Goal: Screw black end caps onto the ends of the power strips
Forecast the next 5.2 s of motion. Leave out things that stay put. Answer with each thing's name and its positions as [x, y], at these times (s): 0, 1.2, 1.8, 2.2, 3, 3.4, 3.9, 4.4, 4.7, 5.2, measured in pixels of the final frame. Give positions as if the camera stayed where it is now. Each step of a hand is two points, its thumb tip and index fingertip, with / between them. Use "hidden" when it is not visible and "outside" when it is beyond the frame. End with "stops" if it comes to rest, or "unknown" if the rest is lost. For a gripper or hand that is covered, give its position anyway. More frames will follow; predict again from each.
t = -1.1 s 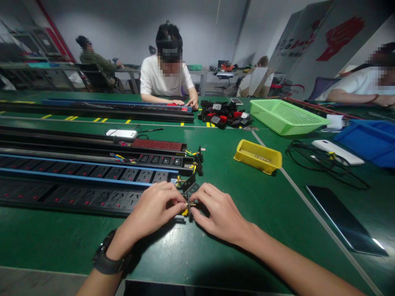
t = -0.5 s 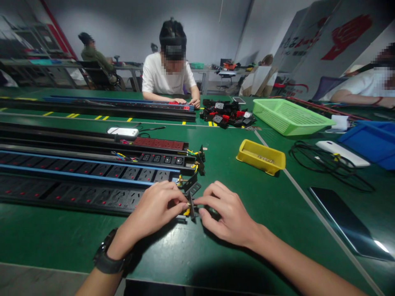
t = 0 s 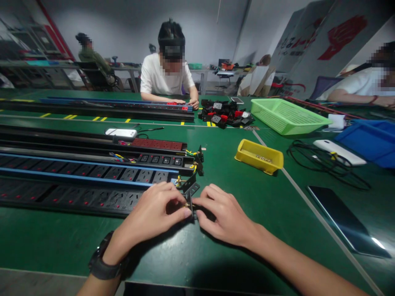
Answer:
black end cap: [191, 207] [190, 207] [190, 206] [190, 205] [188, 205] [188, 204] [191, 204] [202, 204] [211, 192] [208, 193]
left hand: [189, 209]/[184, 206] [188, 216]/[192, 191] [189, 216]/[191, 191] [188, 216]/[191, 191] [188, 210]/[189, 189] [188, 211]/[190, 188] [182, 218]/[192, 203] [187, 205]/[187, 207] [183, 202]/[185, 206] [183, 202]/[183, 205]
right hand: [199, 211]/[191, 205] [213, 214]/[204, 218] [210, 201]/[212, 218] [208, 204]/[206, 210] [264, 147]/[260, 145] [294, 144]/[286, 139] [187, 221]/[183, 184] [192, 227]/[189, 189] [199, 209]/[198, 180] [198, 207]/[198, 180]

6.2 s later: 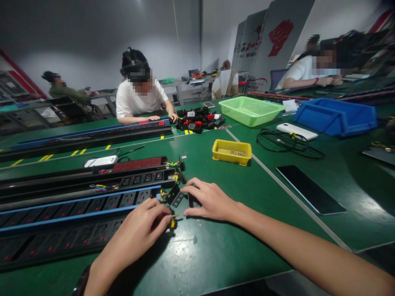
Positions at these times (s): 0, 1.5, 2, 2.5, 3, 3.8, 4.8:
black end cap: [191, 201] [192, 200] [190, 200] [191, 200] [192, 199] [192, 200] [200, 193]
brass bolt: [175, 216] [174, 216] [172, 217] [168, 217] [170, 216] [168, 217] [199, 226]
left hand: [169, 216]/[171, 220] [169, 219]/[166, 221] [169, 216]/[167, 221] [164, 218]/[161, 223] [166, 219]/[168, 218] [164, 219]/[161, 227] [193, 239]/[196, 242]
right hand: [184, 216]/[180, 192] [184, 216]/[180, 192] [183, 217]/[180, 192] [184, 217]/[181, 193] [185, 217]/[182, 194] [185, 216]/[182, 194] [195, 209]/[193, 187]

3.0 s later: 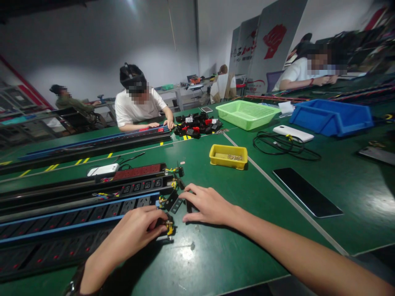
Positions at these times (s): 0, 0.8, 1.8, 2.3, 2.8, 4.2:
black end cap: [189, 206] [190, 206] [198, 198] [198, 197] [201, 195] hidden
brass bolt: [169, 223] [167, 223] [197, 232] stops
left hand: [165, 226]/[167, 224] [162, 226]/[160, 234] [192, 245]/[195, 249] [187, 261]/[191, 257] [161, 282]/[160, 295] unknown
right hand: [183, 223]/[180, 200] [183, 222]/[180, 200] [194, 215]/[192, 193] [194, 210]/[189, 192] [191, 198]/[191, 192] [176, 210]/[167, 190]

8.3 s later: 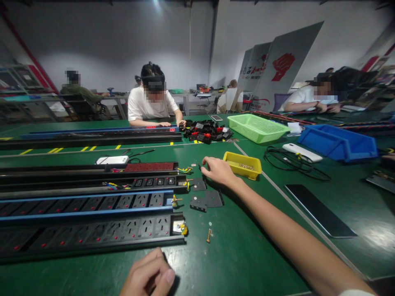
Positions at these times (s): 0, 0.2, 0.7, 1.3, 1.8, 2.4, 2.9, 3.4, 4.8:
black end cap: [206, 169] [198, 172] hidden hidden hidden [198, 172] stops
brass bolt: [178, 200] [178, 200] [178, 200] [178, 200] [178, 200] [178, 200] hidden hidden [170, 195]
right hand: [203, 167]/[204, 166] [196, 166]/[195, 162] [189, 167]/[188, 170] [181, 167]/[181, 167] [188, 181]/[188, 181] [202, 203]/[199, 199] [175, 202]/[175, 201] [172, 200]/[173, 200] [170, 188]/[164, 190]

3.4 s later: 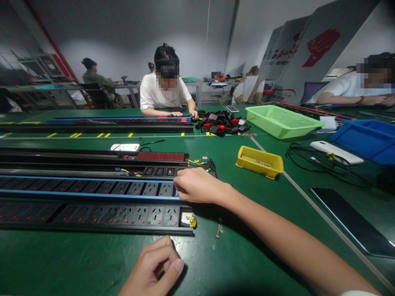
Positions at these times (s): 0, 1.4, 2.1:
right hand: [182, 190]/[182, 191] [180, 178]/[173, 180] [173, 193]/[179, 194]

